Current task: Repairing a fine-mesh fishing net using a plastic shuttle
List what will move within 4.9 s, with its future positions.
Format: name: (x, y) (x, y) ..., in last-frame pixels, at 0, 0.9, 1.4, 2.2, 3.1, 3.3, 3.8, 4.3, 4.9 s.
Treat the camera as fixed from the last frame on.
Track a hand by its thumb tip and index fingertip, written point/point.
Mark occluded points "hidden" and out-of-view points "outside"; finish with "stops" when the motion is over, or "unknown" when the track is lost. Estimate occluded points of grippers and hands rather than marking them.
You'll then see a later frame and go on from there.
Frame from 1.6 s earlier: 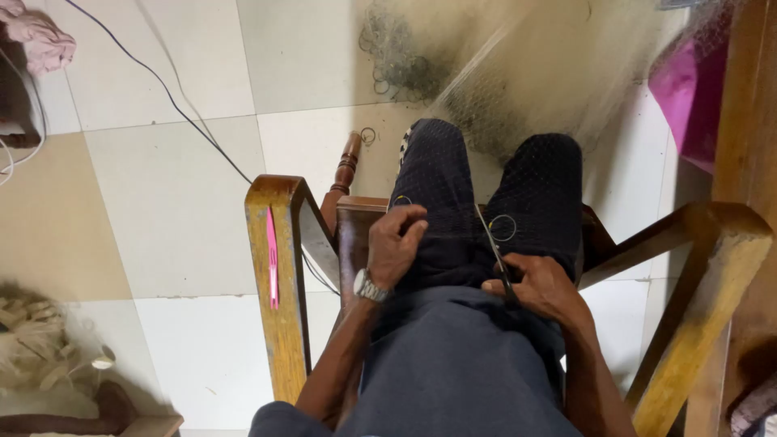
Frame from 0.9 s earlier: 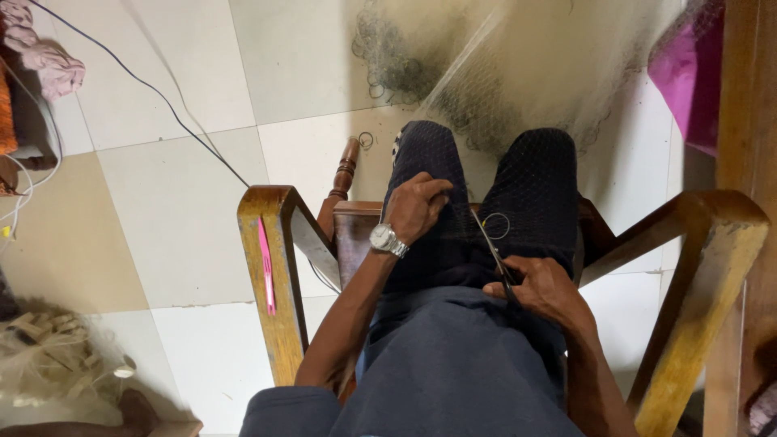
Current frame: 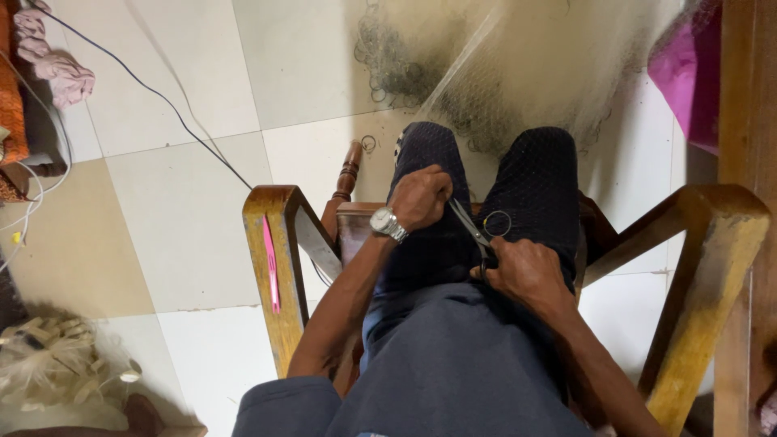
metal scissors with black handles: (475, 231) (478, 230) (475, 230) (480, 227) (479, 230) (479, 230) (476, 219) (471, 218) (385, 252)
left hand: (446, 192)/(444, 196) (446, 192)/(444, 194) (446, 191)/(442, 194) (448, 190)/(443, 192) (445, 190)/(440, 193) (446, 190)/(441, 191) (448, 192)/(443, 195) (447, 183)/(446, 184) (407, 252)/(418, 250)
right hand: (485, 272)/(493, 253) (490, 274)/(499, 249) (485, 268)/(495, 241) (493, 263)/(500, 232) (495, 268)/(501, 236) (496, 266)/(502, 236) (492, 252)/(498, 226) (490, 250)/(489, 223) (409, 304)/(410, 257)

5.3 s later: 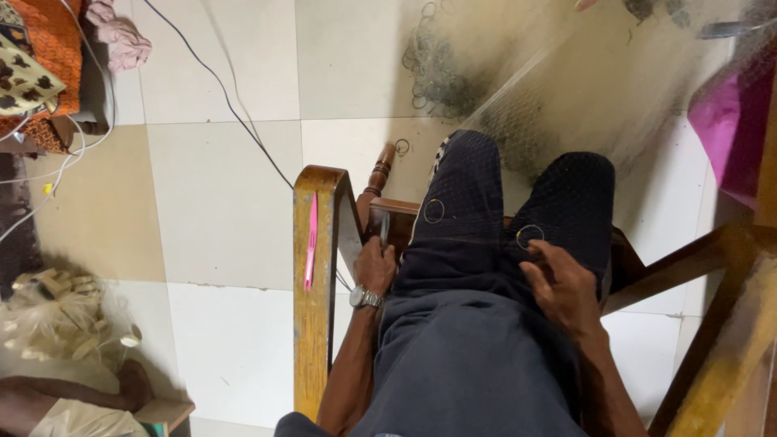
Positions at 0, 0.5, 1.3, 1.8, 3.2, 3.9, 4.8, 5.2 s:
metal scissors with black handles: (382, 238) (384, 237) (398, 253) stops
pink plastic netting shuttle: (311, 240) (311, 240) (313, 225) (288, 235) (547, 253) (545, 253) (544, 268) (542, 263)
left hand: (391, 246)/(383, 247) (387, 254)/(378, 238) (305, 245)/(282, 238) (287, 257)/(287, 250) (522, 252)/(517, 262) (528, 270)/(523, 281) (521, 278)/(514, 286) (517, 270)/(514, 283)
right hand: (522, 264)/(529, 240) (552, 262)/(559, 248) (638, 255)/(639, 250) (613, 248)/(613, 241) (525, 253)/(520, 261) (540, 248)/(529, 264) (564, 249)/(542, 275) (562, 262)/(534, 268)

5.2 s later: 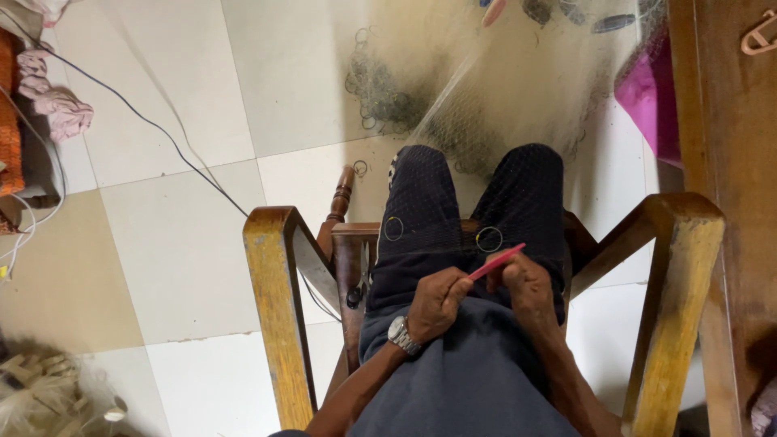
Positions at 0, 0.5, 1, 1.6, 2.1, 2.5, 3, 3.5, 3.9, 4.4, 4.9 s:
pink plastic netting shuttle: (494, 263) (524, 250) (560, 239) (525, 244) (534, 224) (535, 219) (529, 215) (512, 220) (532, 221) (532, 222) (544, 215)
left hand: (469, 275)/(470, 288) (493, 281)/(497, 286) (474, 244)/(479, 235) (502, 245)/(504, 236) (486, 243)/(489, 234) (501, 253)/(500, 247) (508, 251)/(511, 250) (476, 238)/(477, 238) (472, 236)/(473, 237) stops
right hand: (507, 260)/(485, 270) (515, 255)/(498, 257) (560, 245)/(559, 234) (534, 256)/(525, 244) (531, 240)/(531, 224) (531, 234)/(532, 213) (521, 231)/(526, 212) (507, 236)/(506, 220) (523, 234)/(523, 219) (526, 236)/(525, 221) (537, 230)/(536, 214)

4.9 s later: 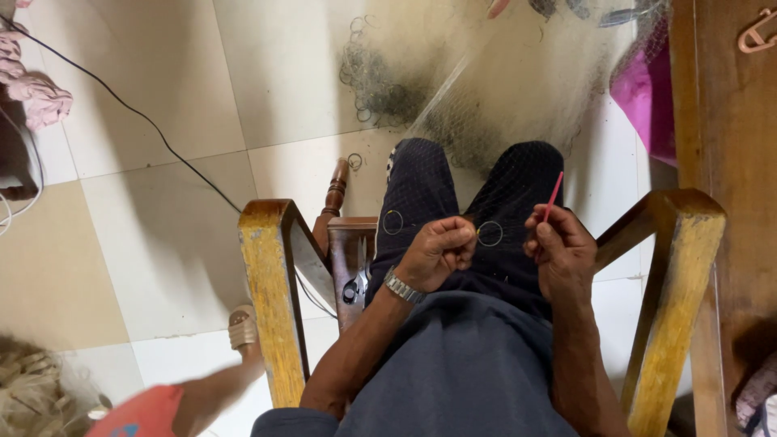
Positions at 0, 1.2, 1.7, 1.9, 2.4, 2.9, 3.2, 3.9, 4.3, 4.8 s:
pink plastic netting shuttle: (548, 209) (471, 239) (472, 233) (480, 229) (470, 231) (485, 219) (488, 223) (477, 228) (471, 220) (479, 215)
left hand: (471, 232)/(472, 233) (432, 210)/(435, 215) (441, 207)/(443, 211) (428, 210)/(428, 213) (443, 221)/(444, 228) (431, 228)/(432, 234) (432, 217)/(434, 223) (448, 206)/(453, 214) (444, 198)/(450, 207) (426, 208)/(429, 217)
right hand: (540, 224)/(539, 208) (476, 257)/(463, 246) (475, 246)/(463, 242) (483, 244)/(475, 241) (474, 238)/(471, 242) (483, 229)/(478, 219) (484, 241)/(472, 230) (479, 248)/(465, 227) (475, 243)/(464, 225) (480, 233)/(473, 222)

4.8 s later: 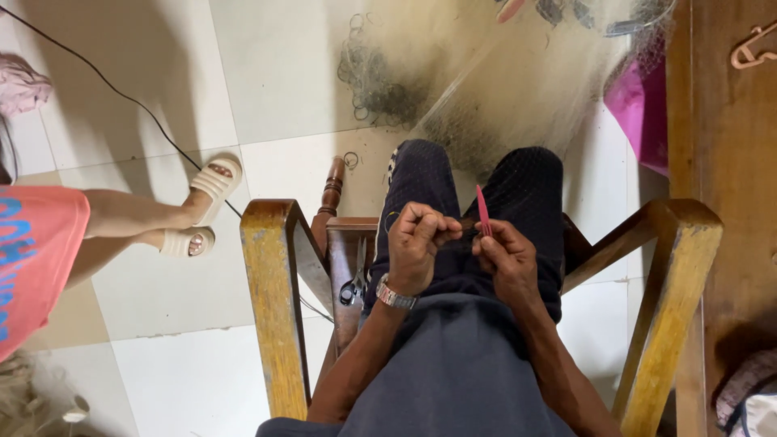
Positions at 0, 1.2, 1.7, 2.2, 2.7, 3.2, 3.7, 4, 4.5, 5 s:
pink plastic netting shuttle: (484, 221) (490, 221) (525, 228) (524, 229) (528, 227) (534, 225) (508, 230) (499, 229) (495, 231) (492, 228)
left hand: (433, 213)/(436, 222) (453, 229)/(451, 240) (506, 268)/(504, 270) (507, 272)/(510, 270) (509, 271)/(513, 271) (512, 267)/(514, 263) (497, 234)/(496, 229) (506, 241)/(488, 244) (501, 235)/(480, 238) (491, 225)/(475, 233)
right hand: (485, 239)/(479, 227) (488, 245)/(479, 230) (519, 242)/(511, 231) (521, 239)/(512, 231) (526, 238)/(516, 231) (536, 241)/(522, 232) (516, 257)/(503, 234) (511, 257)/(499, 241) (512, 254)/(499, 233) (503, 258)/(494, 230)

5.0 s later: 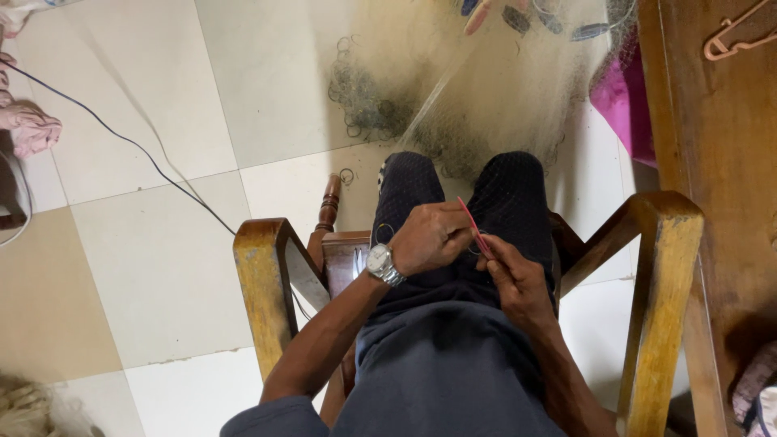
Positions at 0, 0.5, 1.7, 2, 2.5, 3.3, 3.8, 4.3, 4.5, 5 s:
pink plastic netting shuttle: (477, 232) (532, 213) (655, 247) (626, 251) (652, 246) (619, 244) (617, 242) (571, 239) (571, 238) (539, 268)
left hand: (475, 229)/(460, 238) (465, 272)/(446, 282) (444, 255)/(447, 265) (458, 255)/(460, 229) (491, 280)/(497, 282) (469, 241)/(470, 246) (478, 238)/(477, 243) (479, 238)/(480, 239) (483, 237)/(481, 239) (505, 258)/(508, 255)
right hand: (491, 261)/(479, 234) (521, 231)/(523, 221) (626, 265)/(627, 246) (607, 271)/(600, 257) (629, 266)/(630, 247) (608, 257)/(605, 243) (610, 254)/(607, 240) (571, 249)/(569, 235) (572, 245)/(572, 232) (506, 266)/(501, 256)

